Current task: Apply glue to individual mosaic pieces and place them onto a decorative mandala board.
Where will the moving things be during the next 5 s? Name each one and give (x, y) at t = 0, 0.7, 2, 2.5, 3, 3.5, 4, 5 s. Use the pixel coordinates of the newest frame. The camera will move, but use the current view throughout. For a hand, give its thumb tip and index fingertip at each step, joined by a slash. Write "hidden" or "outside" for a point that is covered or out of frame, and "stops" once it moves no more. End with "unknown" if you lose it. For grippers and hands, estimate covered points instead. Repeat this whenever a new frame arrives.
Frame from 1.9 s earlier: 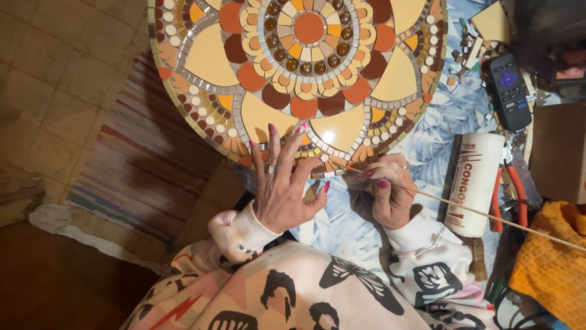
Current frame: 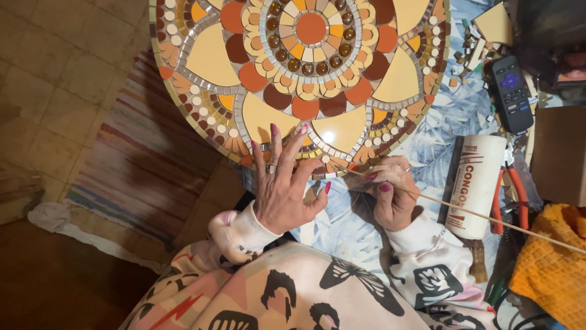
long thin wooden stick: (458, 208) (460, 215) (459, 217) (455, 224) (455, 223) (457, 222) (458, 224) (446, 219)

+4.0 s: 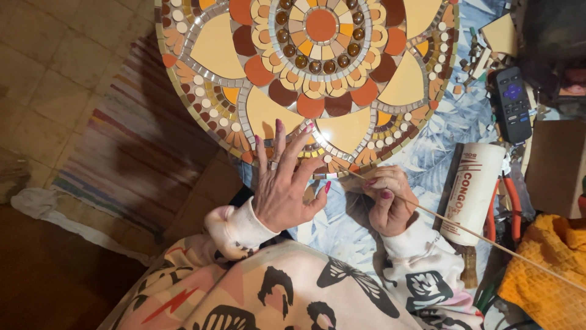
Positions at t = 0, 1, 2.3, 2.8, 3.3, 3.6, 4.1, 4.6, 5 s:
long thin wooden stick: (456, 225) (445, 220) (461, 208) (486, 184) (477, 192) (464, 202) (472, 214) stops
left hand: (320, 188)/(321, 161) (322, 188)/(321, 163) (322, 187)/(319, 165) (318, 228)/(313, 209) (321, 227)/(308, 191) (325, 215)/(314, 186) (326, 209)/(316, 182) stops
right hand: (384, 186)/(374, 184) (379, 180)/(369, 175) (407, 179)/(401, 178) (409, 192)/(401, 191) (401, 181)/(395, 177) (400, 187)/(403, 183) (397, 179)/(391, 175) (395, 177)/(388, 174) (392, 179)/(385, 176)

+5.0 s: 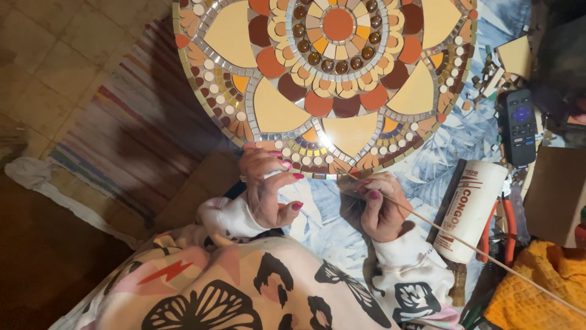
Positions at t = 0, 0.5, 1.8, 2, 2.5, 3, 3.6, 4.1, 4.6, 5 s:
left hand: (301, 204)/(295, 175) (302, 204)/(294, 175) (317, 258)/(317, 227) (318, 252)/(317, 222) (317, 245)/(317, 219) stops

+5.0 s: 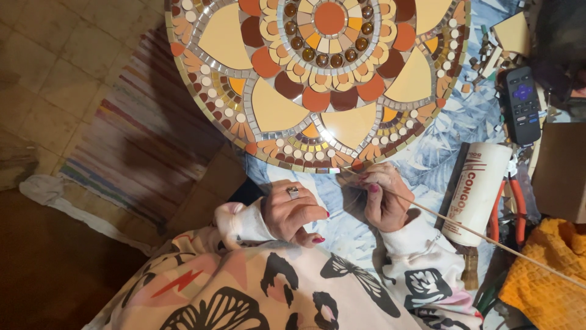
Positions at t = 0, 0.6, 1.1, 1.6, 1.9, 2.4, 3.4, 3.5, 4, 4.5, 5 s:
long thin wooden stick: (451, 221) (449, 222) (490, 179) (423, 182) stops
white Congo glue bottle: (477, 194) (477, 194) (477, 194) (477, 194) (477, 194) (477, 194) (477, 194) (477, 194) (477, 194) (477, 194) (490, 156)
small round cream tile: hidden hidden hidden hidden hidden (332, 154) (345, 222) (352, 232) (364, 264) (356, 260) (357, 252)
left hand: (323, 235)/(321, 212) (322, 236)/(320, 213) (327, 242)/(325, 223) (320, 255)/(319, 235) (311, 242)/(309, 222) (302, 226)/(298, 208) (328, 223)/(352, 211) (338, 230)/(361, 227) (351, 255)/(372, 246) (350, 266)/(356, 256) (355, 254)/(356, 249)
right hand: (374, 181)/(367, 178) (376, 177)/(368, 176) (439, 193)/(428, 203) (410, 212)/(414, 215) (362, 175)/(361, 161) (337, 163)/(340, 150) (349, 232)/(358, 218) (349, 242)/(358, 236) (355, 277)/(365, 283) (448, 202)/(489, 188) (470, 168)/(497, 172)

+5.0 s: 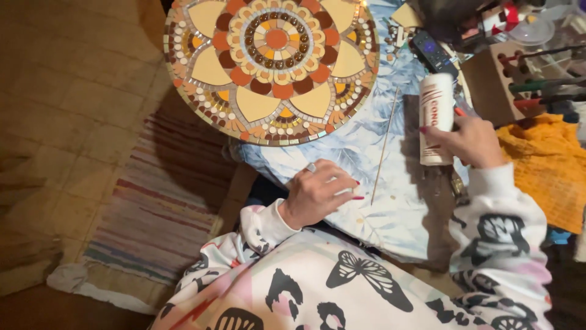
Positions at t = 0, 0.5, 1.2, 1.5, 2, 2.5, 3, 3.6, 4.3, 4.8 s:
white Congo glue bottle: (436, 121) (509, 164) (508, 169) (507, 172) (508, 174) (510, 175) (454, 122) (441, 134) stops
small round cream tile: (356, 192) (358, 175) (362, 178) (361, 178) (362, 179) (363, 177) (362, 178) (345, 151) (344, 135) (327, 145)
left hand: (356, 196)/(354, 187) (356, 177)/(352, 168) (359, 180)/(355, 172) (360, 180)/(355, 173) (362, 182)/(354, 175) (363, 180)/(357, 175) (360, 186)/(357, 178) (336, 152)/(351, 155) (312, 160)/(329, 160) (318, 200)/(310, 175)
right hand: (428, 136)/(452, 136) (471, 189)/(514, 149) (462, 186)/(510, 157) (460, 188)/(519, 164) (458, 190)/(524, 173) (462, 191)/(527, 171) (458, 128)/(455, 116) (349, 157)/(353, 142) (349, 142)/(353, 127) (332, 152)/(333, 140)

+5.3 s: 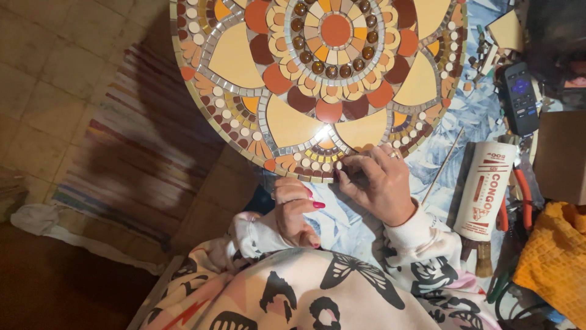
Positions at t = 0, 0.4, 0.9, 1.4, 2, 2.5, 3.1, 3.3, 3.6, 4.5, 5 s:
white Congo glue bottle: (485, 191) (485, 191) (485, 191) (485, 191) (485, 191) (485, 191) (485, 191) (485, 191) (485, 191) (485, 191) outside
small round cream tile: (327, 167) (327, 167) (327, 167) (327, 167) (327, 167) (327, 164) (328, 160) (326, 160) (333, 168) (382, 226) (387, 221)
left hand: (318, 242)/(312, 203) (314, 239)/(308, 199) (310, 223)/(310, 186) (306, 216)/(307, 179) (308, 216)/(310, 178) (323, 228)/(313, 206) (282, 205)/(266, 192) (283, 204)/(267, 192) (293, 210)/(282, 197) (378, 235)/(393, 221) (385, 228)/(394, 216)
right hand: (341, 173)/(348, 161) (344, 177)/(348, 160) (345, 172)/(331, 160) (345, 170)/(325, 158) (344, 169)/(327, 161) (359, 179)/(350, 165) (338, 172)/(337, 156) (336, 171)/(334, 157) (338, 175)/(338, 161) (451, 182)/(500, 178) (556, 234)/(551, 194)

